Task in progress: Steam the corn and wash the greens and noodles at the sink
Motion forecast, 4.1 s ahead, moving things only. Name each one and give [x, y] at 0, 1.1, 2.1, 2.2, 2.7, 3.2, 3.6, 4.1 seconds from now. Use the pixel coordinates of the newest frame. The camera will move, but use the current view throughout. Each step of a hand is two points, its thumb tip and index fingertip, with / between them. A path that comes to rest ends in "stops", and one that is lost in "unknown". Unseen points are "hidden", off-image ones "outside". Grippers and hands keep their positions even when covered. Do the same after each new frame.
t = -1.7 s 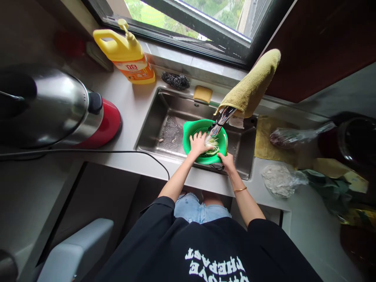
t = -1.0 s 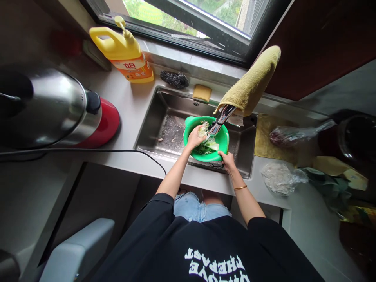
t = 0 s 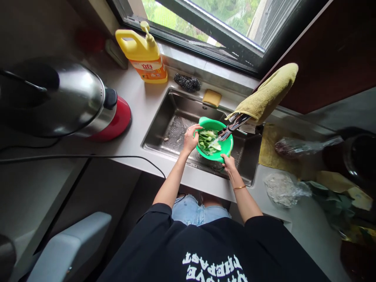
green plastic colander: [214, 139] [212, 143] [210, 145] [210, 145] [210, 145] [191, 143] [184, 139] [186, 140]
leafy greens and bean sprouts: [209, 142] [211, 144] [209, 143] [211, 142] [215, 147] [193, 144] [187, 139] [188, 142]
left hand: [196, 132]/[201, 128] [199, 145]/[199, 140] [204, 149]/[204, 142] [206, 146]/[206, 141] [207, 142]/[208, 143] [182, 151]/[182, 149] [197, 151]/[192, 152] [279, 178]/[278, 173]
right hand: [220, 155]/[223, 156] [236, 145]/[234, 145] [210, 147]/[211, 144] unknown

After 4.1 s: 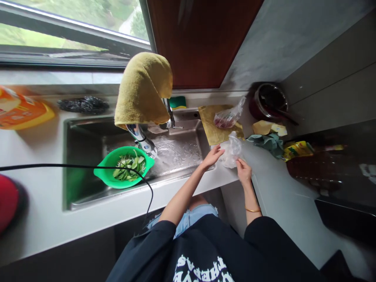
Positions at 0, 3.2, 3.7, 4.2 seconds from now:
clear plastic bag: [231, 152] [234, 159] stops
left hand: [223, 151]/[223, 146] [225, 160]/[222, 143] stops
right hand: [237, 161]/[235, 159] [230, 157]/[232, 150] [228, 156]/[229, 147] [239, 152]/[237, 148]

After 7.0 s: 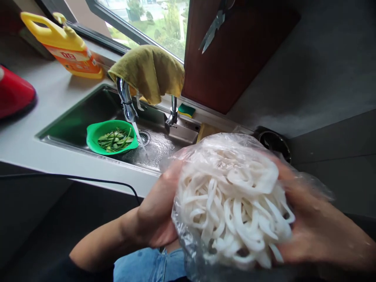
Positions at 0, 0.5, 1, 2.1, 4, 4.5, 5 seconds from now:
clear plastic bag: [235, 200] [241, 209] [217, 179] [207, 178] [210, 184] stops
white flat noodles: [234, 204] [242, 226] [211, 178] [207, 180] [201, 178] stops
left hand: [202, 149]/[236, 143] [152, 182]/[170, 147] [188, 146]/[216, 143] [199, 163]/[199, 163] unknown

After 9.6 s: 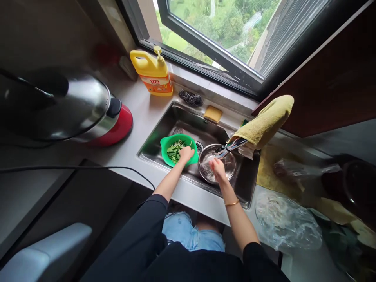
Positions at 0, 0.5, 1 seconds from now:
green plastic colander: [179, 150] [181, 145] [183, 139]
leafy greens and bean sprouts: [176, 151] [179, 145] [183, 137]
right hand: [213, 160]/[211, 155] [200, 176]/[198, 165] [200, 155]/[195, 154]

